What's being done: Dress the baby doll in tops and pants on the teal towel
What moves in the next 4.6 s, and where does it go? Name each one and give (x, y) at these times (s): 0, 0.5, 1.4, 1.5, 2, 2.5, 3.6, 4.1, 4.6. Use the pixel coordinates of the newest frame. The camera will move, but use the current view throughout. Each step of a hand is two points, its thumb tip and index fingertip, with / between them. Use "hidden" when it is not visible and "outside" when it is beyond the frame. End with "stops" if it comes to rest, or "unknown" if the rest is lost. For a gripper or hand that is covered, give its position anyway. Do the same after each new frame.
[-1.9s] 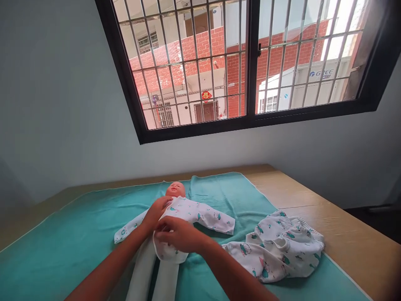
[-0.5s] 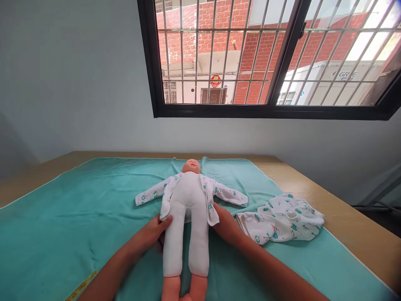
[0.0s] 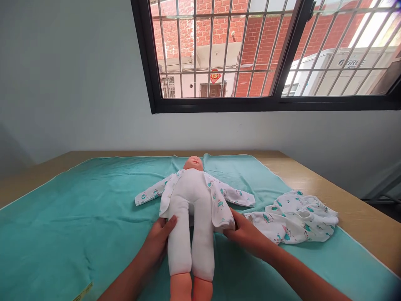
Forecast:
baby doll: (192, 201) (197, 198) (197, 203) (197, 207) stops
white printed baby top: (199, 192) (203, 192) (202, 194) (202, 194) (201, 195) (200, 198) (199, 204) (198, 202) (196, 202)
left hand: (179, 214)/(179, 209) (174, 216)/(176, 204) (181, 217)/(177, 212) (179, 216)/(176, 217) (171, 219)/(167, 223) (165, 214)/(167, 219) (190, 177)/(189, 180) (188, 174)/(184, 177) (189, 173)/(183, 178)
right hand: (224, 232)/(214, 214) (224, 215)/(221, 211) (224, 226)/(224, 231) (227, 219)/(232, 234) (237, 215)/(230, 212) (212, 234)/(202, 231) (204, 177)/(209, 184) (200, 167)/(201, 175) (195, 170)/(200, 177)

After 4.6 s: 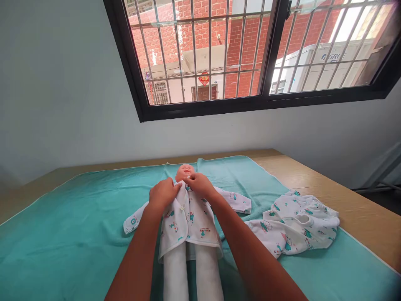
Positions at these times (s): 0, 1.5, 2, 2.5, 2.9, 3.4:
white printed baby top: (189, 215) (196, 201) (205, 206) (208, 209) (204, 209) (204, 209)
white printed baby pants: (296, 223) (296, 223) (283, 225) (291, 232) hidden hidden
right hand: (184, 180)/(191, 187) (242, 213)/(236, 207) (324, 212)/(326, 212) (321, 202)/(328, 202) unknown

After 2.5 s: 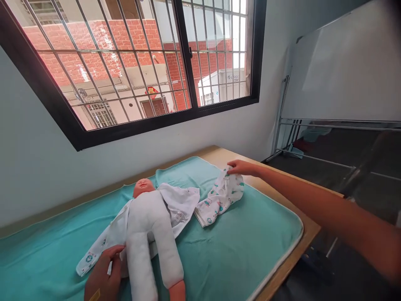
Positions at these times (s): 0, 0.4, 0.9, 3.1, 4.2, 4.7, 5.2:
white printed baby top: (169, 209) (158, 212) stops
white printed baby pants: (221, 197) (109, 259) hidden hidden hidden (126, 284) outside
left hand: (118, 252)/(123, 247) (102, 121)/(114, 111) unknown
right hand: (226, 172)/(231, 171) (77, 107)/(75, 91) (152, 231)/(180, 178) unknown

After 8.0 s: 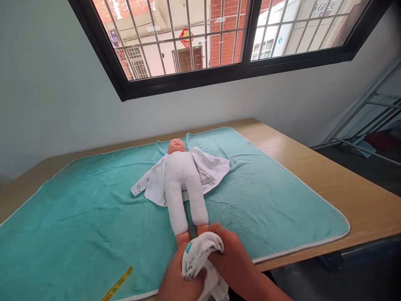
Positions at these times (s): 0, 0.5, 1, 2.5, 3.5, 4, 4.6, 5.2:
white printed baby pants: (204, 261) (209, 253) (211, 243) (202, 238) (180, 237) (172, 230) (169, 228) (171, 234)
left hand: (205, 263)/(203, 240) (197, 261)/(204, 240) (208, 229)/(205, 225) (185, 208)/(188, 214) (174, 220)/(178, 220) (165, 195)/(169, 201) (157, 187)/(165, 188) (153, 190)/(170, 191)
right hand: (208, 249)/(204, 245) (216, 242)/(203, 223) (218, 228)/(212, 215) (205, 219)/(190, 202) (182, 197)/(186, 194) (171, 207)/(172, 204) (167, 213)/(165, 212) (166, 234)/(157, 223)

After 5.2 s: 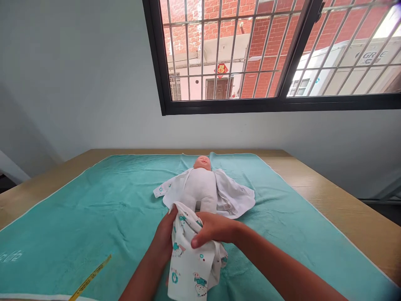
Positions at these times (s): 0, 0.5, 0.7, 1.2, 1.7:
left hand: (182, 202)/(194, 207) (178, 215)/(195, 216) (180, 212)/(199, 218) (180, 219)/(188, 217) (185, 236)/(180, 222)
right hand: (193, 253)/(182, 237) (192, 239)/(181, 228) (195, 249)/(186, 238) (194, 249)/(183, 239) (180, 238)/(176, 232)

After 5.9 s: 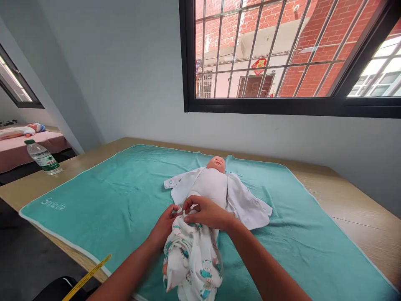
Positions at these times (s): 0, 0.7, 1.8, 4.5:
baby doll: (209, 188) (209, 188) (209, 188) (217, 175)
white printed baby pants: (192, 255) (200, 241) (206, 223) (215, 195)
left hand: (185, 213)/(182, 214) (194, 200)/(188, 205) (194, 198)/(191, 201) (201, 190)/(201, 186)
right hand: (185, 222)/(183, 212) (225, 214)/(223, 213) (223, 195)/(227, 195) (228, 196)/(226, 190)

